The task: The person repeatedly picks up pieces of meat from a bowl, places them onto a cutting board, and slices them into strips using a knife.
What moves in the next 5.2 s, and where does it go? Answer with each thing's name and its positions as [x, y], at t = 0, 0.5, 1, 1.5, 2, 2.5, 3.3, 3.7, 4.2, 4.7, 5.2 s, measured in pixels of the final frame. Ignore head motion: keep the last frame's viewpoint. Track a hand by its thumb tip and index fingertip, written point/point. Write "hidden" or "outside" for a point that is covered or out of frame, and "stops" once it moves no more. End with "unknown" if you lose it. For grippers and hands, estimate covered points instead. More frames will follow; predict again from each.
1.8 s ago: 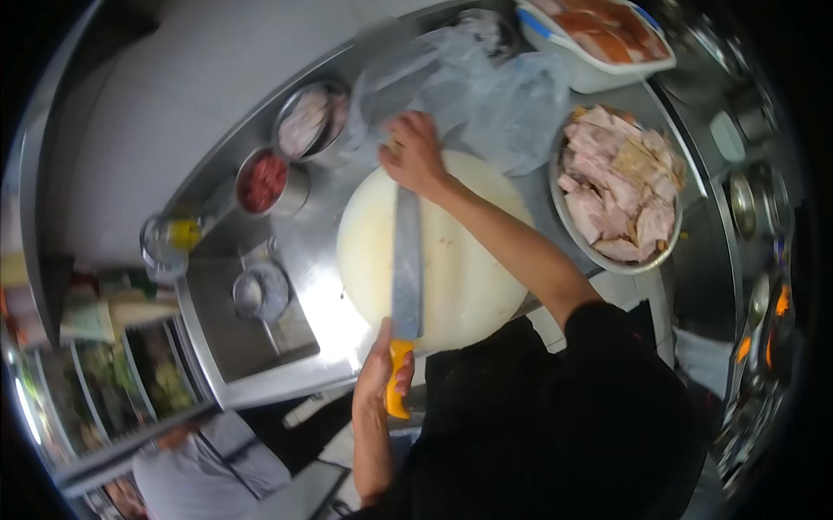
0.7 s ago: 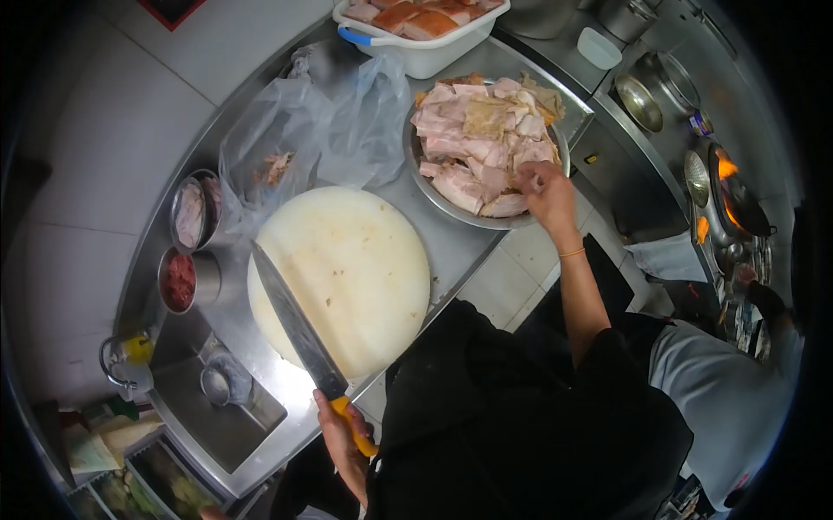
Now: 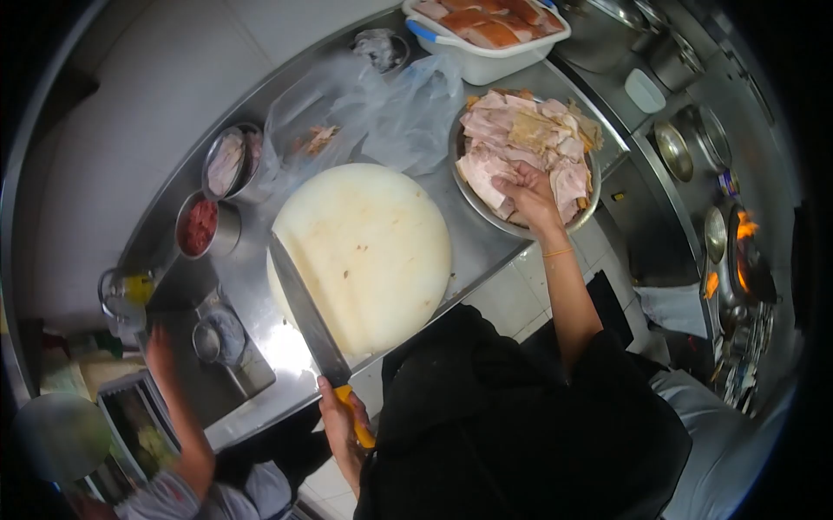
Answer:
yellow-handled knife: [320, 341] [335, 354] [357, 358] [356, 366] [360, 365] [361, 358] [363, 366] [361, 348] [362, 341] [367, 343] [373, 365]
browned piece of meat: [518, 179] [378, 276] [371, 287] [365, 294] stops
left hand: [315, 377]/[353, 401] [335, 402]/[367, 427] [354, 411]/[372, 432] [361, 419]/[375, 440] [358, 417]/[374, 430] [359, 411]/[373, 429] [359, 424]/[371, 444] [358, 406]/[370, 426] [357, 394]/[370, 416] [366, 397]/[377, 422] [369, 424]/[377, 448]
right hand: [491, 181]/[493, 167] [403, 262]/[380, 259] [389, 279]/[370, 262] [373, 319]/[364, 272] [385, 311]/[358, 277] [376, 298]/[356, 278] [373, 297]/[359, 281] [373, 298]/[363, 281] [376, 296]/[366, 279] [379, 299]/[370, 283] [382, 298]/[373, 282]

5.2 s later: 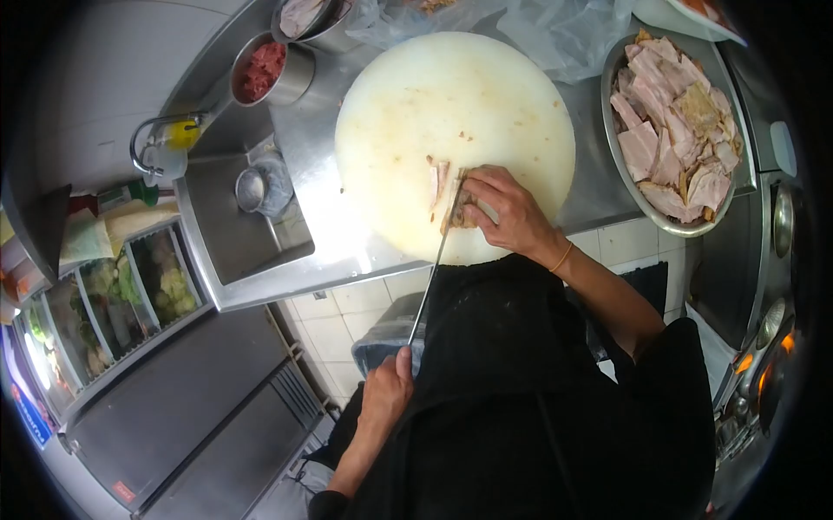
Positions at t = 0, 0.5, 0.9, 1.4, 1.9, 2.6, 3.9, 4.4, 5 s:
yellow-handled knife: [431, 276] [439, 263] [444, 235] [433, 276] [437, 277] [447, 266] [442, 265] [443, 272] [402, 252]
browned piece of meat: [453, 199] [452, 192] [454, 193] [451, 196] [450, 194] [451, 184] stops
left hand: [404, 345]/[401, 368] [409, 332]/[410, 355] [415, 301]/[416, 325] [402, 349]/[397, 374] [406, 349]/[403, 371] [413, 336]/[411, 358] [407, 337]/[405, 361] [413, 340]/[407, 365] [378, 316]/[392, 346]
right hand: [472, 209]/[468, 185] [471, 209]/[470, 189] [472, 210]/[471, 190] [474, 213]/[474, 194] [474, 212]/[474, 195] [475, 219]/[475, 204] [473, 218]/[472, 207] [472, 217]/[472, 207] [472, 189]/[457, 154]

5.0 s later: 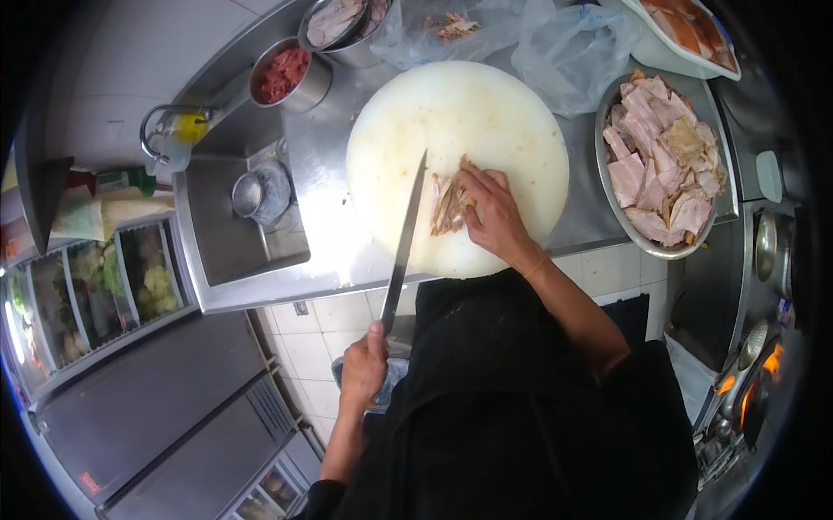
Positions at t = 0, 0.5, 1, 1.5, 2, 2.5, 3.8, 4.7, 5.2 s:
yellow-handled knife: [401, 263] [421, 296] [430, 200] [422, 203] [407, 201] [400, 219] [377, 241] [387, 259] [382, 258]
browned piece of meat: [450, 203] [454, 183] [444, 43] [456, 23] stops
flat pink slab of meat: [626, 178] [626, 178] [626, 178] [626, 178] [626, 178] [626, 178] [598, 138] [451, 205] [456, 202]
left hand: [374, 323]/[383, 355] [394, 315]/[403, 355] [401, 216]/[417, 273] [392, 239]/[414, 288] [375, 227]/[397, 273] [367, 252]/[395, 290] [356, 283]/[384, 324] [368, 320]/[381, 353] [366, 322]/[384, 350]
right hand: [473, 206]/[463, 173] [433, 194]/[447, 164] [433, 47]/[438, 23] [491, 24]/[494, 24] [696, 231]/[703, 219] [655, 238]/[660, 221] [601, 153]/[603, 140] [476, 223]/[437, 196] [484, 216]/[466, 204]

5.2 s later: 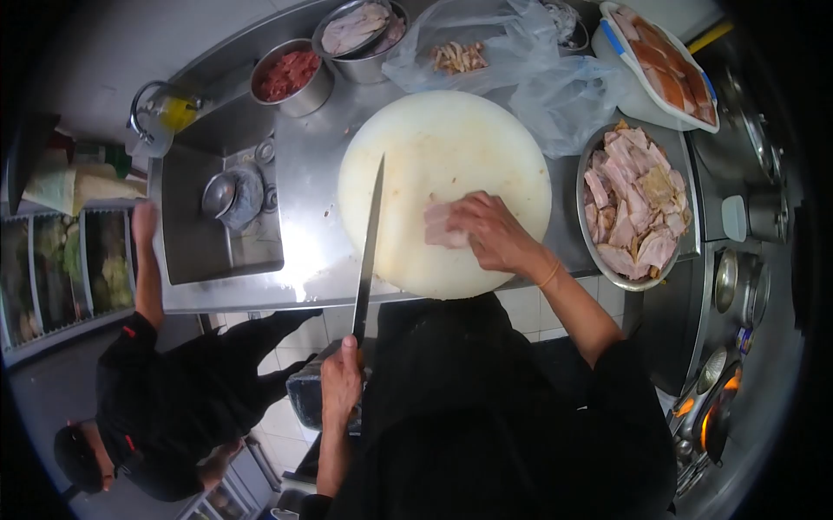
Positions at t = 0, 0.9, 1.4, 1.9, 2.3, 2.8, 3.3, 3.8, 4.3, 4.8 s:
yellow-handled knife: [366, 273] [397, 307] [401, 291] [409, 278] [406, 307] [409, 310] [423, 287] [431, 265] [433, 271] [423, 312]
left hand: [346, 335]/[359, 367] [368, 373]/[363, 397] [375, 351]/[371, 376] [386, 333]/[380, 360] [387, 363]/[377, 389] [382, 368]/[377, 395] [396, 349]/[389, 377] [406, 323]/[399, 354] [408, 328]/[399, 359] [402, 369]/[393, 398]
right hand: [472, 241]/[456, 228] [436, 245]/[439, 218] [437, 243]/[442, 219] [441, 245]/[444, 222] [445, 244]/[449, 221] [454, 244]/[456, 222] [462, 248]/[463, 227] [463, 248]/[463, 228] [459, 246]/[461, 230] [464, 253]/[465, 233]

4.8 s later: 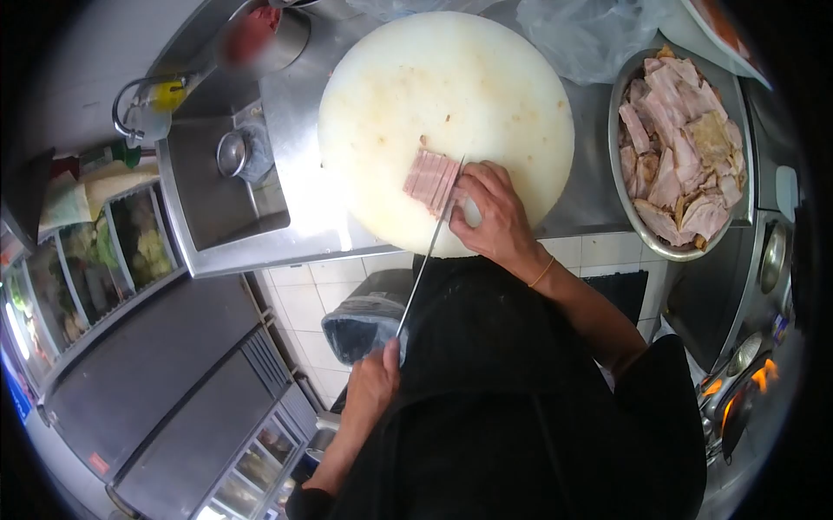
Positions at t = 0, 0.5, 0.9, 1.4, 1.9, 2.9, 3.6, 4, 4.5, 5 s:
yellow-handled knife: [422, 270] [430, 262] [426, 271] [423, 227] [402, 232] [330, 264] [395, 256] [395, 149] [357, 159] [334, 191]
flat pink slab of meat: [433, 181] [434, 183] [434, 182] [426, 173] [423, 188] [422, 165] [421, 148] outside outside outside
left hand: [394, 335]/[391, 361] [395, 335]/[394, 361] [397, 341]/[391, 365] [393, 297]/[399, 320] [370, 283]/[389, 320] [308, 295]/[328, 335] [362, 284]/[371, 327] [360, 159]/[380, 228] [328, 205]/[367, 257] [315, 242]/[364, 282]
right hand: [461, 207]/[460, 184] [467, 216]/[465, 186] [465, 213]/[460, 186] [466, 185]/[463, 166] [424, 209]/[419, 200] [405, 169]/[412, 135] [410, 157]/[406, 133] outside outside [437, 13]/[425, 3]

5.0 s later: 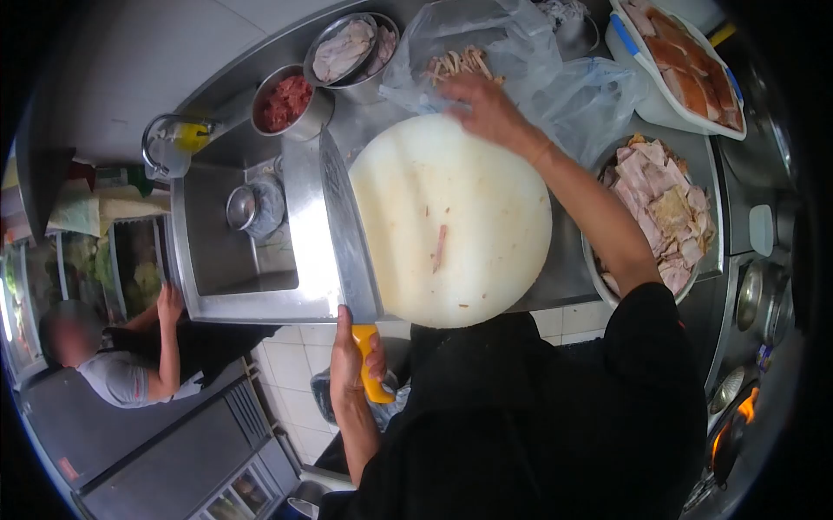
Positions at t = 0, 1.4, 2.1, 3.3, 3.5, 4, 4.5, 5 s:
yellow-handled knife: [354, 266] [407, 260] [411, 279] [391, 332] [394, 332] [379, 312] [396, 317] [388, 313]
small pink meat piece with skin: hidden [698, 265] [651, 239] [436, 257] [436, 258] [441, 272] stops
orange sliver of skin: hidden hidden hidden hidden [423, 255] [406, 231] [457, 230] [590, 99]
left hand: [334, 307]/[373, 344] [380, 292]/[399, 320] [386, 316]/[404, 357] [365, 384]/[369, 401] [369, 385]/[370, 400] [364, 368]/[353, 386] [359, 377]/[344, 393] [357, 376]/[359, 394]
right hand: [449, 118]/[441, 108] [695, 257]/[696, 262] [651, 241]/[660, 234] [438, 261]/[437, 245] [437, 258]/[436, 246] [457, 245]/[448, 230] [463, 240]/[453, 235] [592, 104]/[591, 99]

